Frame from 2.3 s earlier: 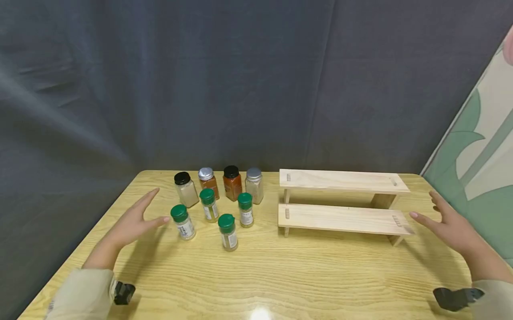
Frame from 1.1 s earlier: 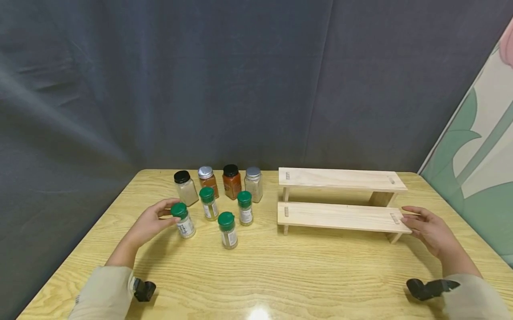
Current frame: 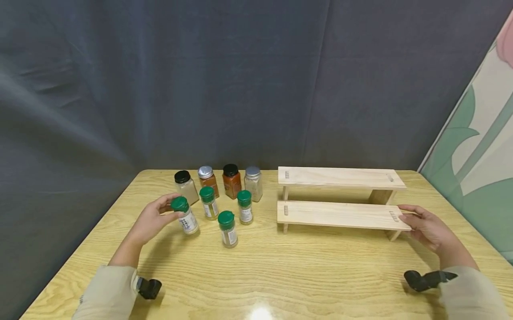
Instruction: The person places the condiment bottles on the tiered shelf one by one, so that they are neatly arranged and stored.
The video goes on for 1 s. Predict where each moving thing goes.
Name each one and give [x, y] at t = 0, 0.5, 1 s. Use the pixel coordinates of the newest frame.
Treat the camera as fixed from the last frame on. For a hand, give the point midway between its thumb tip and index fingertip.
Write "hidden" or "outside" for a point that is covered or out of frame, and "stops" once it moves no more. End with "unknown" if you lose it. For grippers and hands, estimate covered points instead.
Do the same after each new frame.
green-capped spice bottle with white and blue label: [185, 215] [190, 200] [205, 185]
left hand: [188, 202] [193, 188] [207, 174]

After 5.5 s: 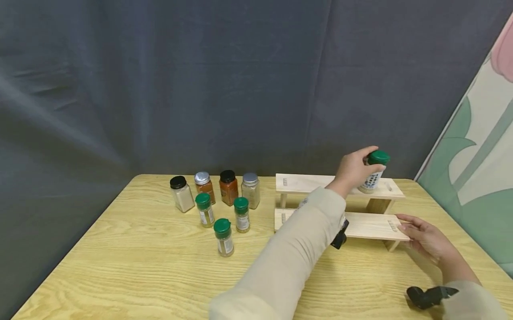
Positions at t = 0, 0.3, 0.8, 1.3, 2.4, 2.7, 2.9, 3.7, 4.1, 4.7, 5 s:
left hand: [389, 156] [393, 156] [391, 155] [383, 152] [350, 166] [336, 176] [323, 180] [269, 186] [257, 193] [236, 204] [231, 211]

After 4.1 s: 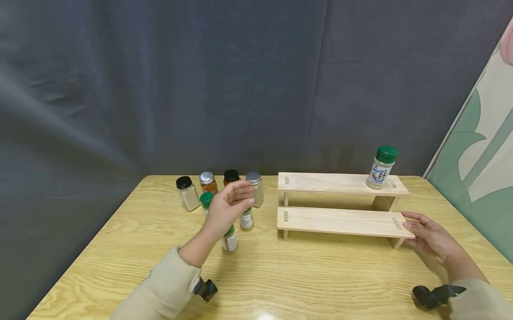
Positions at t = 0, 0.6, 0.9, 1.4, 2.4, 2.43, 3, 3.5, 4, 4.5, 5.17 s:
green-capped bottle of brown spice: [229, 237] [229, 237] [229, 237] [226, 236] [229, 236] [229, 236] [238, 229] [250, 219] [258, 207] [275, 196] [305, 185]
left hand: [257, 191] [238, 202] [233, 209] [235, 222] [236, 225] [236, 224] [245, 219] [256, 206] [264, 192] [283, 181] [313, 170]

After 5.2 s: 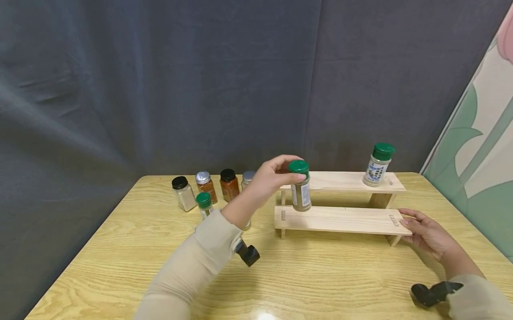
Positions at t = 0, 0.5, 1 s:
green-capped bottle of brown spice: [300, 185] [316, 172] hidden
left hand: [309, 169] [329, 156] unknown

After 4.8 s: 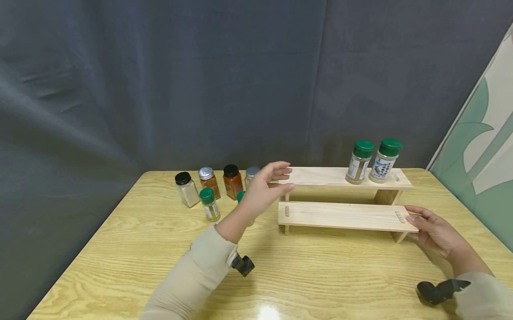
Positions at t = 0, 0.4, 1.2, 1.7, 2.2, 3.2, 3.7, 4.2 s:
left hand: [298, 174] [269, 177] [229, 184] [213, 188] [204, 191] [214, 195] [214, 195] [212, 191]

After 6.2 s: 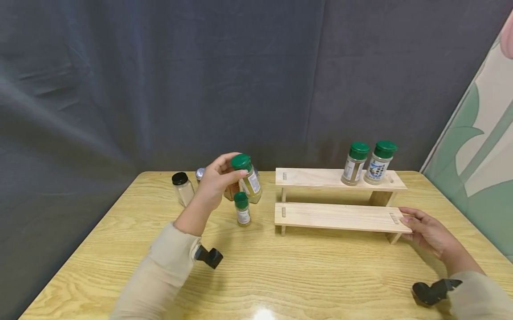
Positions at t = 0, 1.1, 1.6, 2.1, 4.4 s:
green-capped bottle of yellow-green spice: [247, 175] [295, 169] [315, 167] [327, 163] [330, 164]
left hand: [250, 163] [300, 154] [323, 151] [341, 149] [312, 152]

